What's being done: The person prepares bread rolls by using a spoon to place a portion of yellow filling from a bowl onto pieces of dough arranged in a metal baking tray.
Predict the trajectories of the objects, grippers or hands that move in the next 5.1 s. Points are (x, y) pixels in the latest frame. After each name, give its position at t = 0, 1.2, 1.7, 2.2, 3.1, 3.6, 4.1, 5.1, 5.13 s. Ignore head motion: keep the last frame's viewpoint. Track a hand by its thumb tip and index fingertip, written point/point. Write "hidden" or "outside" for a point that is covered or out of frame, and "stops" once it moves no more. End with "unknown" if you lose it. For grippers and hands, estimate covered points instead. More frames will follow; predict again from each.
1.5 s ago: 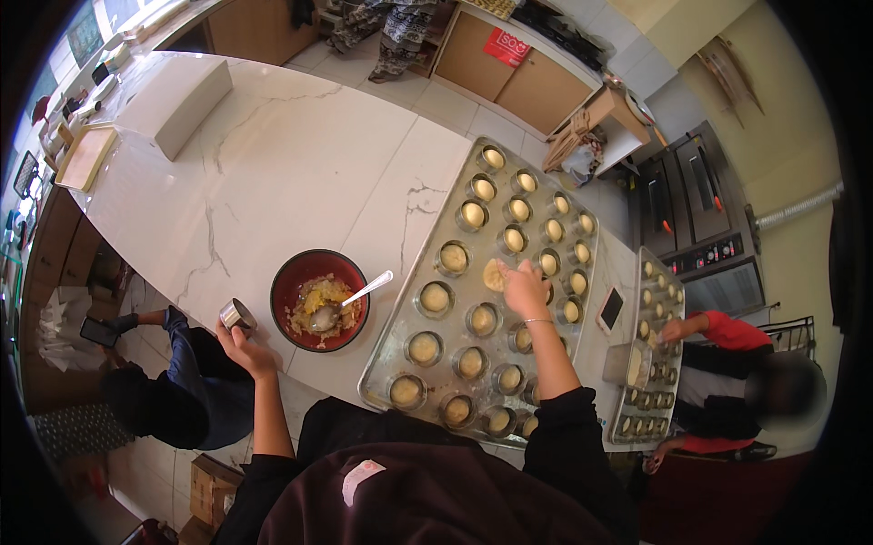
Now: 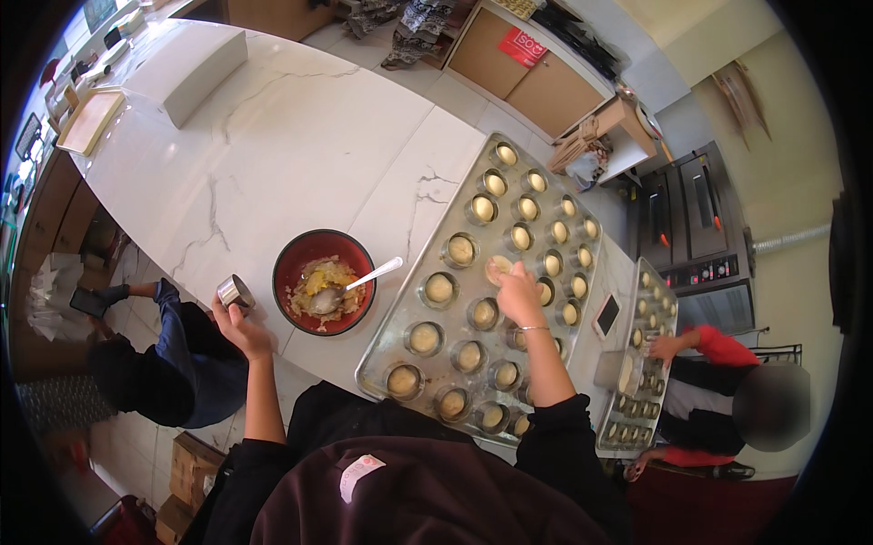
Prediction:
left hand: (229, 305)/(225, 287) (227, 304)/(226, 287) (226, 303)/(224, 285) (222, 301)/(222, 284) (216, 299)/(220, 285) (218, 300)/(220, 284) (221, 300)/(219, 282) (215, 289)/(216, 277) (215, 289)/(217, 277)
right hand: (505, 292)/(487, 268) (525, 298)/(498, 281) (524, 310)/(502, 291) (518, 304)/(507, 293) (517, 279)/(507, 271) (508, 267)/(506, 272) (500, 269)/(491, 264) (504, 274)/(504, 253) (497, 275)/(500, 252)

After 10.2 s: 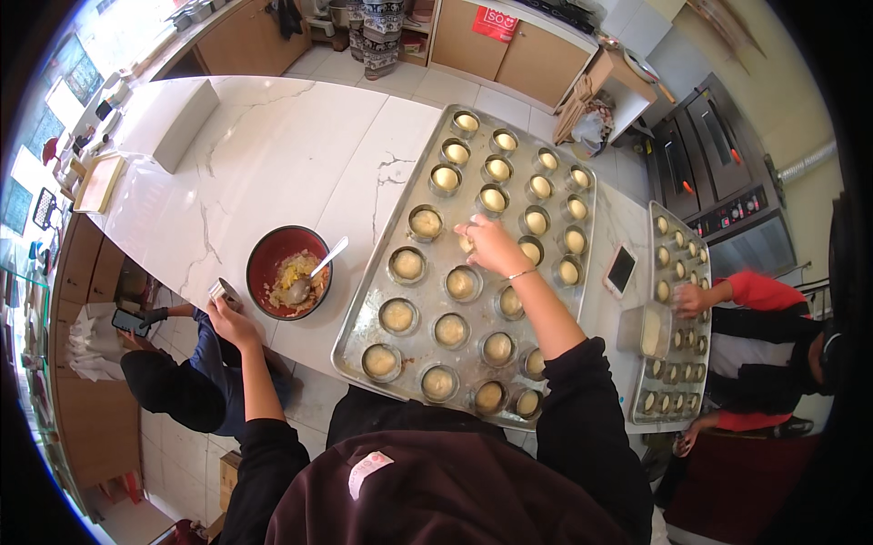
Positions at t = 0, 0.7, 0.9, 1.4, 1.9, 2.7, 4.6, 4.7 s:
metal ring mold: (225, 294) (226, 294) (225, 296) (226, 295) (226, 295) (330, 282) (395, 295) (402, 288)
left hand: (213, 299)/(222, 298) (215, 300)/(220, 293) (215, 301)/(220, 295) (215, 299)/(221, 294) (215, 298)/(223, 299) (335, 319)/(289, 246) (390, 326)/(365, 271) (407, 309)/(377, 249)
right hand: (473, 252)/(458, 232) (484, 240)/(463, 231) (479, 240)/(461, 233) (475, 251)/(466, 220) (463, 243)/(459, 237) (555, 291)/(557, 265) (477, 233)/(468, 217) (490, 238)/(479, 208)

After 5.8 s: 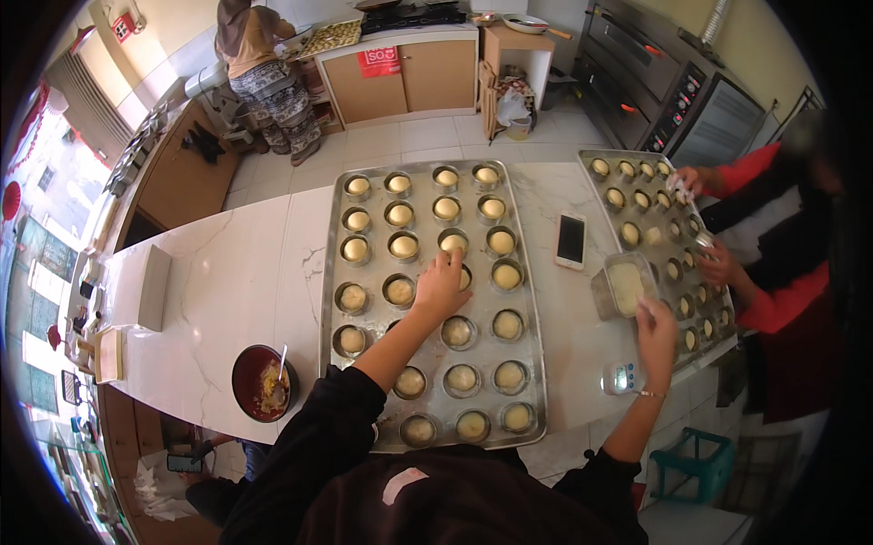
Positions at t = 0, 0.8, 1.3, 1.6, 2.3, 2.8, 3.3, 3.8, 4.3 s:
metal ring mold: (458, 278) (412, 284) (275, 453) (238, 442) (245, 411) stops
left hand: (469, 297)/(458, 251) (421, 293)/(387, 257) (251, 457)/(268, 446) (222, 448)/(233, 437) (237, 418)/(237, 408) (235, 424)/(237, 414) (235, 423)/(236, 413) (259, 418)/(237, 417) (239, 423)/(240, 413)
right hand: (641, 314)/(642, 296) (635, 291)/(636, 276) (644, 269)/(647, 263) (647, 272)/(650, 268) (466, 288)/(469, 265) (458, 297)/(469, 277) (464, 272)/(463, 278) (458, 277)/(457, 284) (481, 269)/(482, 277)

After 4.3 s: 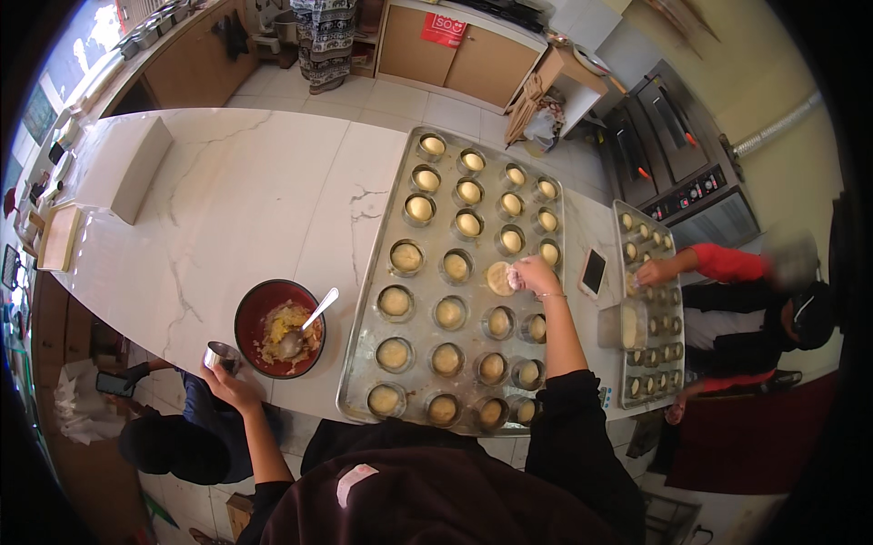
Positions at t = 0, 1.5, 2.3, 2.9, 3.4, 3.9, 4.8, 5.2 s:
right hand: (510, 268)/(509, 276) (524, 285)/(519, 282) (505, 272)/(509, 276) (509, 288)/(488, 274) (526, 301)/(492, 290) (526, 301)/(497, 295) (522, 299)/(495, 296) (523, 304)/(500, 301)

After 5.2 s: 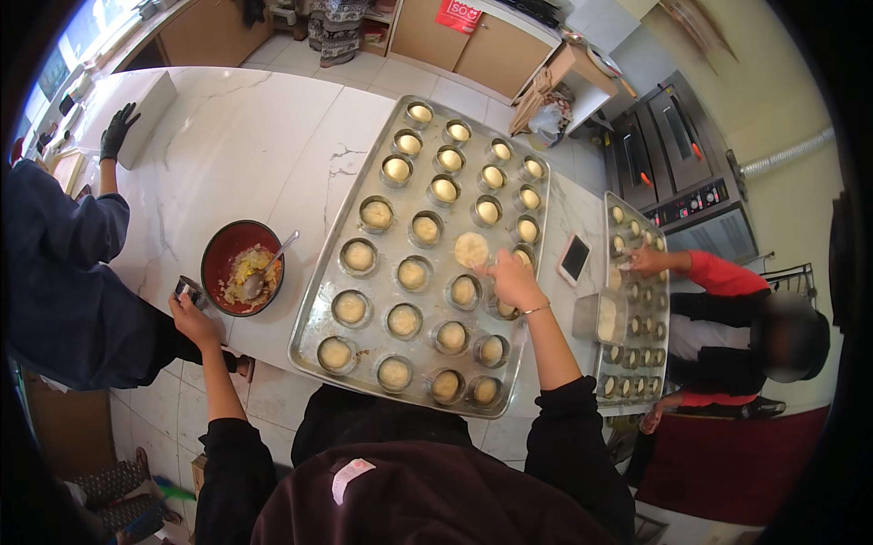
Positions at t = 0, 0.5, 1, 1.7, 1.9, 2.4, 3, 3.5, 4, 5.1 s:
right hand: (495, 279)/(472, 274) (500, 271)/(481, 269) (499, 265)/(487, 262) (493, 255)/(487, 253) (493, 250)/(483, 246) (496, 248)/(479, 234) (479, 238)/(471, 236) (475, 257)/(463, 251) (476, 262)/(461, 260) (497, 275)/(463, 265)

